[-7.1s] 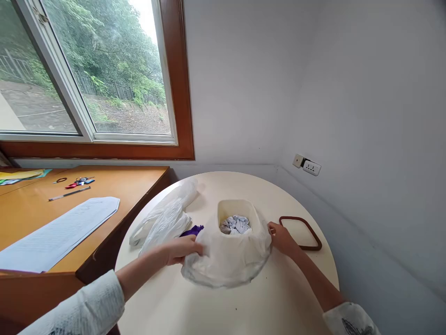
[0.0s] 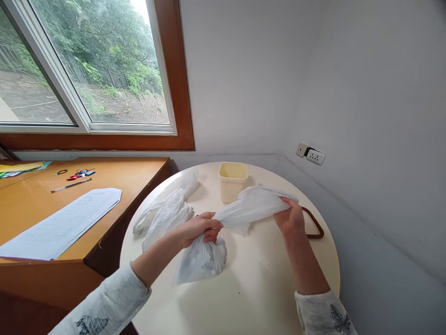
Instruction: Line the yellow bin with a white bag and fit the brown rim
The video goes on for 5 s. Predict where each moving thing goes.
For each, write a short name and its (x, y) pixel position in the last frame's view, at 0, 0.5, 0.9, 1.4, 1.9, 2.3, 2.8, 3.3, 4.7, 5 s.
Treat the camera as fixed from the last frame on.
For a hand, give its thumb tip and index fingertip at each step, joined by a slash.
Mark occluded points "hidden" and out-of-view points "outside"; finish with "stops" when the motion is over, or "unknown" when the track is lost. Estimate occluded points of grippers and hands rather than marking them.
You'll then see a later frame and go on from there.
white bag of crumpled paper: (217, 233) (206, 235) (200, 246) (189, 252) (189, 225) (207, 222) (236, 239) (223, 259) (224, 239) (228, 238)
left hand: (223, 227)/(213, 226) (217, 227)/(217, 225) (216, 225)/(226, 216) (219, 244)/(221, 247) (224, 248)/(222, 230) (226, 215)/(217, 183) (199, 213)/(230, 190) (235, 225)/(243, 208) (230, 218)/(234, 215) (229, 218)/(236, 215)
right hand: (282, 199)/(285, 192) (253, 215)/(252, 184) (229, 230)/(227, 235) (240, 230)/(236, 238) (231, 232)/(224, 239) (212, 268)/(207, 264) unknown

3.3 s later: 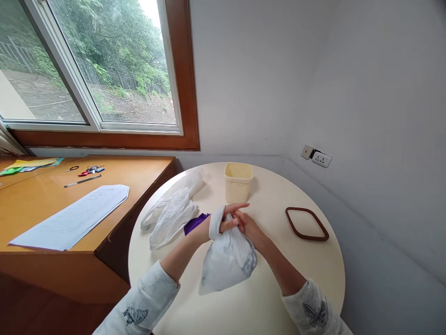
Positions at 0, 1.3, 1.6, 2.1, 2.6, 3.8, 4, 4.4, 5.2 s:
white bag of crumpled paper: (229, 255) (229, 236) (232, 236) (236, 235) (233, 242) (237, 233) (240, 234) (240, 235) (246, 222)
left hand: (241, 222)/(249, 206) (235, 217)/(238, 213) (234, 216)/(241, 214) (240, 224)/(239, 222) (240, 220)/(242, 225) (245, 228)/(244, 206) (246, 233)/(247, 210) (243, 228)/(245, 218) (231, 211)/(233, 204)
right hand: (224, 227)/(223, 229) (225, 221)/(231, 219) (239, 214)/(239, 217) (244, 209)/(241, 212) (239, 219)/(236, 218) (249, 204)/(249, 197) (252, 203)/(252, 196) (261, 200)/(261, 194) (254, 205)/(252, 200)

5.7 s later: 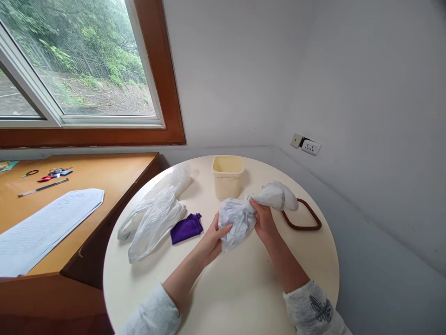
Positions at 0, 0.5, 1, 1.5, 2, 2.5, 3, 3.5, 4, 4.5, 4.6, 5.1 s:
white bag of crumpled paper: (240, 219) (238, 215) (238, 214) (237, 214) (277, 184) (269, 174) (265, 169) (265, 173) stops
purple cloth: (187, 228) (187, 228) (187, 228) (187, 228) (187, 228) (187, 228) (187, 228) (187, 228) (187, 228) (198, 227) (208, 222) (242, 189)
left hand: (232, 224)/(230, 205) (234, 229)/(226, 202) (233, 227)/(228, 202) (231, 225)/(230, 204) (225, 217)/(225, 215) (228, 218)/(225, 222) (226, 220)/(221, 223) (224, 222)/(216, 225) (186, 200)/(179, 212) (180, 199)/(175, 213) (182, 199)/(176, 213) (190, 202)/(185, 215)
right hand: (252, 200)/(250, 194) (250, 200)/(245, 194) (253, 199)/(246, 195) (252, 199)/(245, 195) (288, 166)/(283, 167) unknown

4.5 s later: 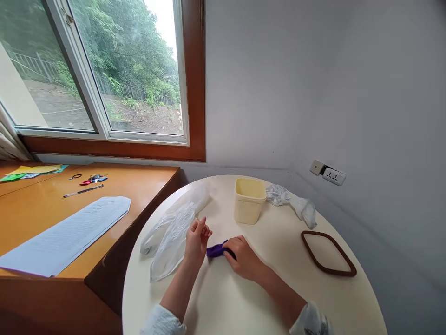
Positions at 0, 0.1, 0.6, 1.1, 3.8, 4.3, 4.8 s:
yellow plastic bin: (249, 200) (249, 200) (249, 200) (248, 201) (269, 260) (270, 259) (266, 254)
purple cloth: (219, 250) (230, 246) (268, 216) (248, 196) hidden (272, 275) (254, 263)
left hand: (206, 218)/(199, 232) (208, 218)/(201, 232) (214, 223)/(208, 236) (219, 225)/(212, 237) (261, 281)/(246, 233) (261, 280)/(248, 232) (255, 274)/(246, 227)
right hand: (225, 251)/(222, 252) (237, 242)/(235, 246) (272, 209)/(266, 206) (250, 200)/(248, 198) (256, 278)/(250, 276) (286, 281)/(283, 283) (256, 278)/(258, 289)

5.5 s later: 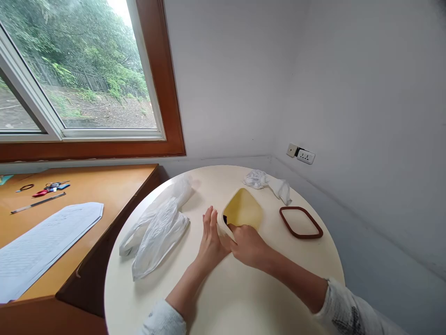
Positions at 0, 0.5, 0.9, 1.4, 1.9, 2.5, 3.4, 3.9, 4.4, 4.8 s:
yellow plastic bin: (239, 219) (233, 226) (235, 227) (235, 227) (232, 224) (228, 214) (231, 221) (231, 221) (227, 214) (225, 209)
purple cloth: (226, 221) (225, 240) (224, 230) (227, 224) (234, 235) (218, 220) (218, 220) (228, 228) (227, 232) (216, 218)
left hand: (232, 238)/(216, 211) (224, 234)/(213, 208) (224, 236)/(216, 209) (224, 235)/(216, 210) (226, 242)/(211, 205) (223, 230)/(203, 208) (225, 234)/(210, 208) (224, 237)/(208, 206) (224, 234)/(202, 203) (221, 227)/(200, 207)
right hand: (227, 237)/(226, 234) (225, 252)/(229, 256) (223, 241)/(224, 244) (230, 238)/(232, 242) (244, 251)/(234, 240) (219, 231)/(216, 227) (218, 238)/(215, 235) (233, 232)/(238, 240) (237, 236)/(231, 237) (215, 227)/(216, 230)

